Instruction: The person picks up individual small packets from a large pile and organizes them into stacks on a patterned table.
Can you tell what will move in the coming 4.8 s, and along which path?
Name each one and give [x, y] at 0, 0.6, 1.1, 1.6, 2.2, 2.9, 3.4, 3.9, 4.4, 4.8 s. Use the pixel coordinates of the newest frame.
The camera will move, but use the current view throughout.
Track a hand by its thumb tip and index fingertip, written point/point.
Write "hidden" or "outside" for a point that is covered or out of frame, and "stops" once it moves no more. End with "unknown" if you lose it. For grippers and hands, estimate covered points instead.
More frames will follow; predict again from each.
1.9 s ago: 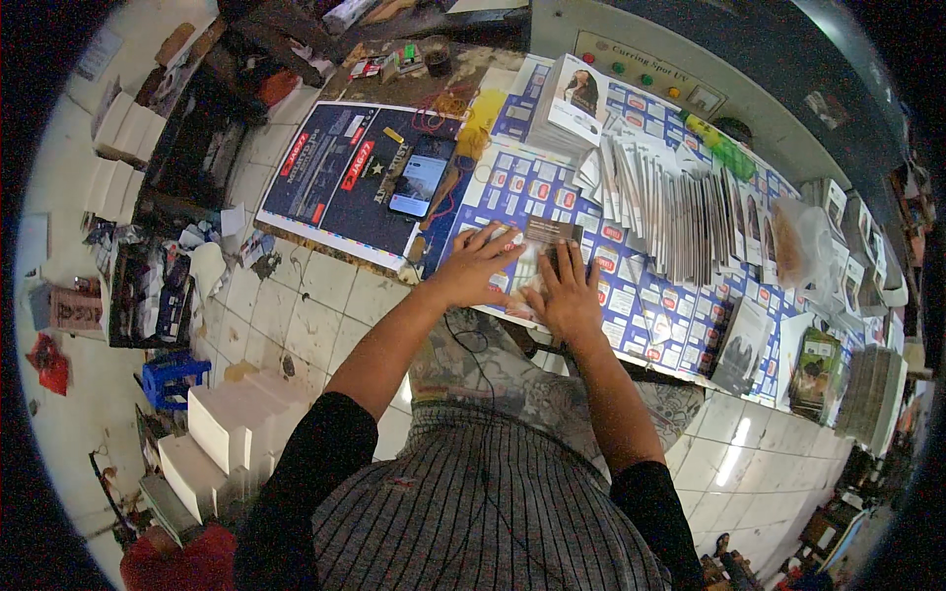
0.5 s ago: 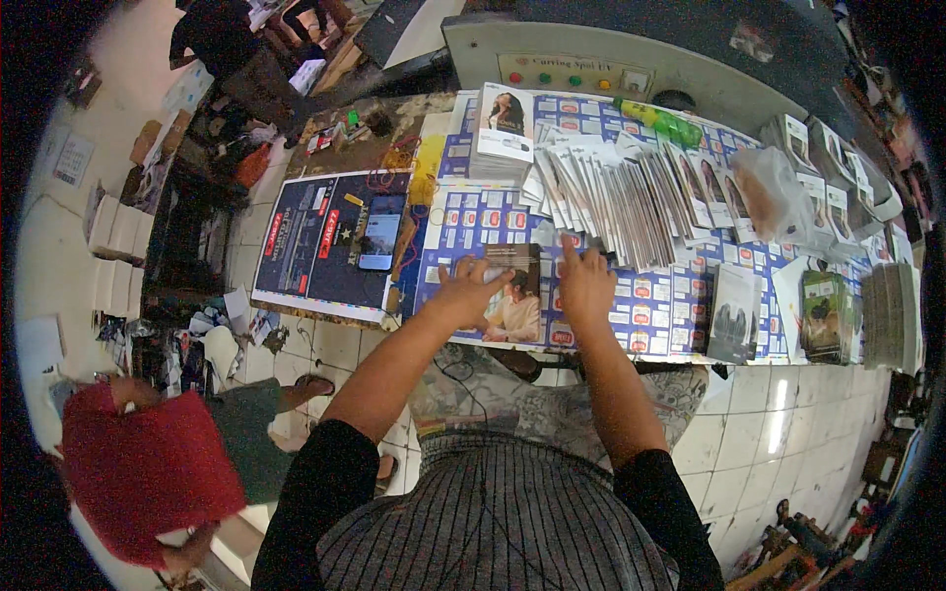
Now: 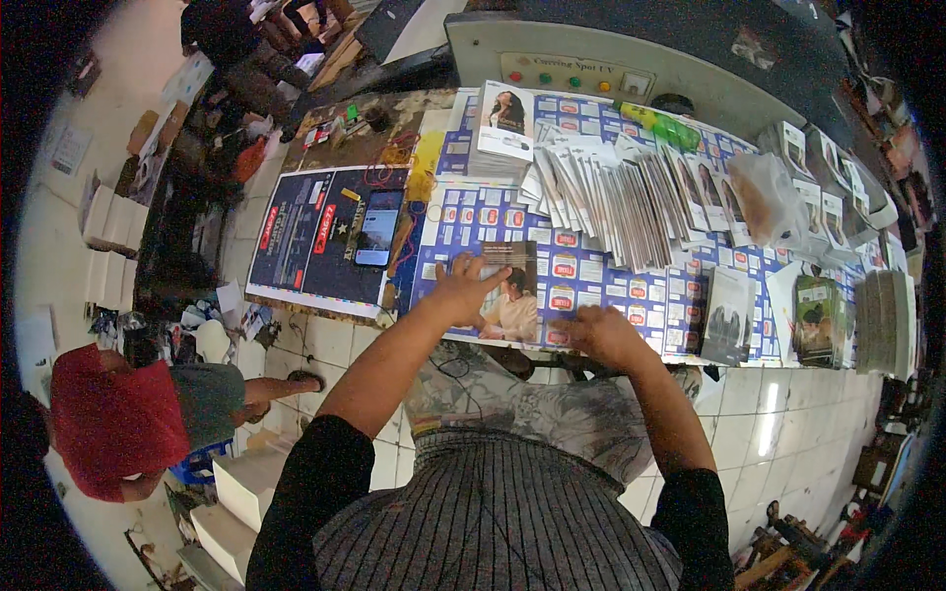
folded photo brochure: [508, 291] [507, 282] [636, 213] hidden hidden hidden hidden hidden hidden hidden
folded photo brochure: [726, 315] [726, 315] [726, 315] [732, 309] [541, 286] [510, 309] [536, 293] [524, 292] [506, 293] [511, 292]
small clear creasing tool: [562, 328] hidden hidden [599, 276] [599, 276] [599, 276] [599, 276] hidden hidden hidden
left hand: [482, 331]/[508, 266] [479, 328]/[487, 269] unknown
right hand: [574, 337]/[558, 315] [514, 293]/[527, 285] [660, 246]/[662, 216] [691, 294]/[727, 283] [535, 343]/[547, 308] [531, 322]/[533, 310] [579, 292]/[575, 285] [534, 299]/[539, 272] [511, 310]/[521, 269] [511, 314]/[528, 269]

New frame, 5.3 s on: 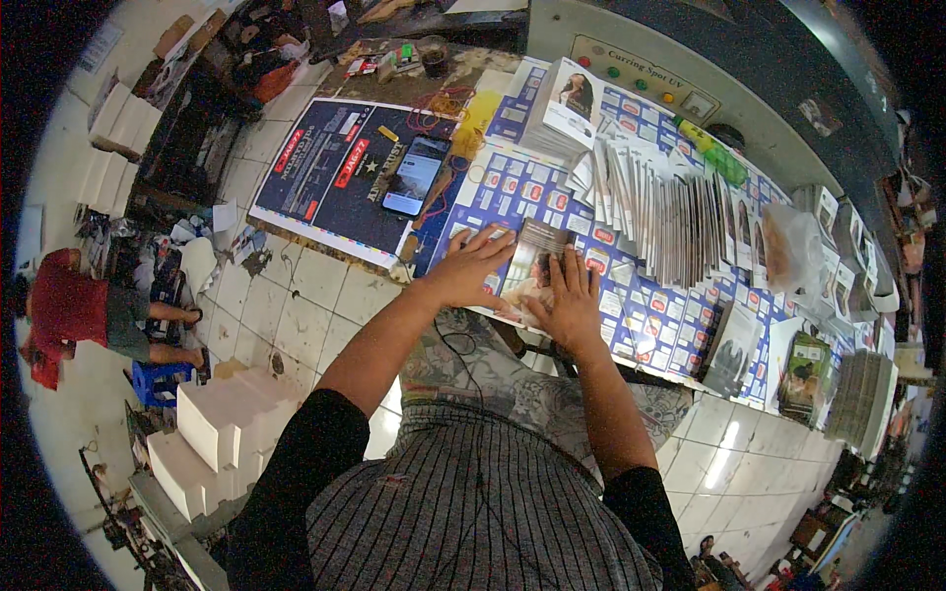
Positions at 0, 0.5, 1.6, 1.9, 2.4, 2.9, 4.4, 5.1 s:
folded photo brochure: [535, 270] [534, 271] [538, 272] [531, 272] [533, 274] [530, 274] [512, 265] [673, 227]
small clear creasing tool: hidden hidden hidden hidden [625, 306] [582, 248] hidden hidden
left hand: [503, 308]/[510, 242] [503, 309]/[510, 242] [506, 309]/[513, 243] [501, 309]/[512, 243] [500, 312]/[520, 246] [493, 305]/[536, 252] [490, 297]/[513, 250] [503, 296]/[511, 248]
right hand: [526, 295]/[555, 252] [525, 294]/[555, 252] [531, 291]/[563, 249] [534, 274]/[558, 237] [615, 316]/[638, 294] [585, 272]/[595, 240] [507, 280]/[534, 250] [684, 255]/[690, 230]

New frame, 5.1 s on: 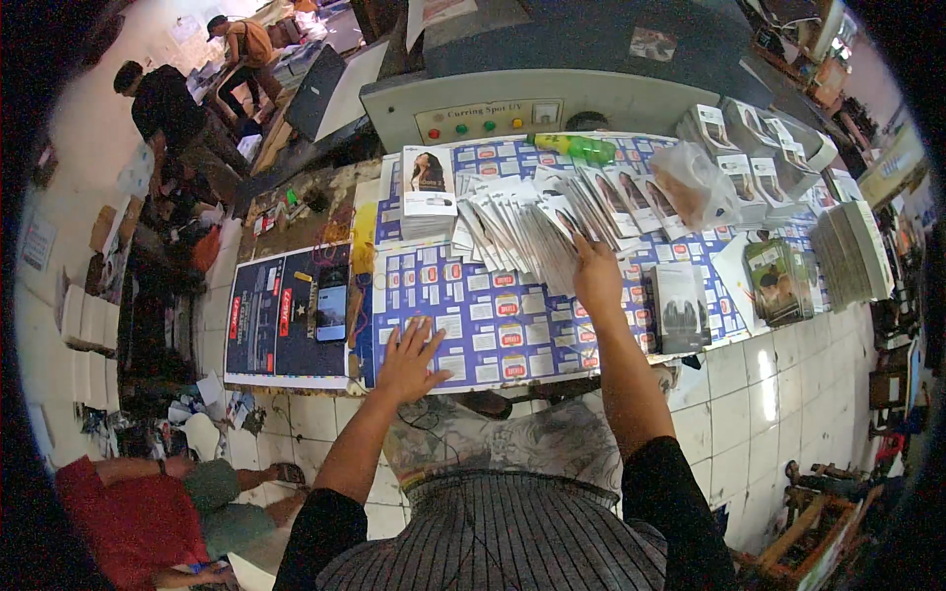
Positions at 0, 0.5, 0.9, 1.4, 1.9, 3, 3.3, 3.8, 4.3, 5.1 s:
folded photo brochure: [680, 306] [676, 297] [563, 324] [465, 349] [472, 342] [461, 343] stops
left hand: [450, 370]/[439, 327] [448, 366]/[438, 327] [508, 379]/[506, 337] [462, 366]/[469, 360] [450, 339]/[430, 318] [440, 351]/[436, 326] [436, 347]/[433, 319] [438, 365]/[433, 315] [446, 379]/[435, 318] unknown
right hand: [585, 254]/[578, 230] [646, 304]/[683, 286] [563, 363]/[568, 331] [490, 368]/[498, 332] [520, 331]/[525, 320] [467, 349]/[472, 312] [449, 355]/[452, 316] stops

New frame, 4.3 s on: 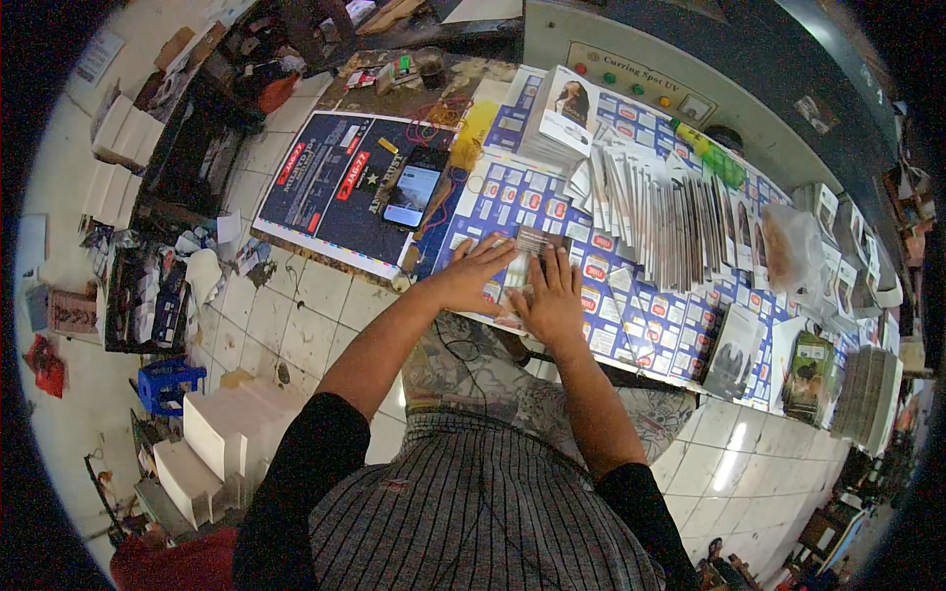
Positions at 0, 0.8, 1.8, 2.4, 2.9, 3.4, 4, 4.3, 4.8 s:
folded photo brochure: [535, 276] [536, 276] [531, 281] [525, 278] [528, 281] [528, 278] [525, 275] [530, 258] [686, 229]
small clear creasing tool: hidden hidden hidden [564, 319] [575, 237] [573, 231] [611, 275] hidden hidden
right hand: [513, 287]/[537, 252] [515, 287]/[537, 251] [529, 289]/[545, 248] [577, 334]/[582, 304] [590, 259]/[593, 233] [588, 256]/[586, 229] [557, 297]/[587, 268] [546, 270]/[555, 255] [678, 237]/[696, 222]

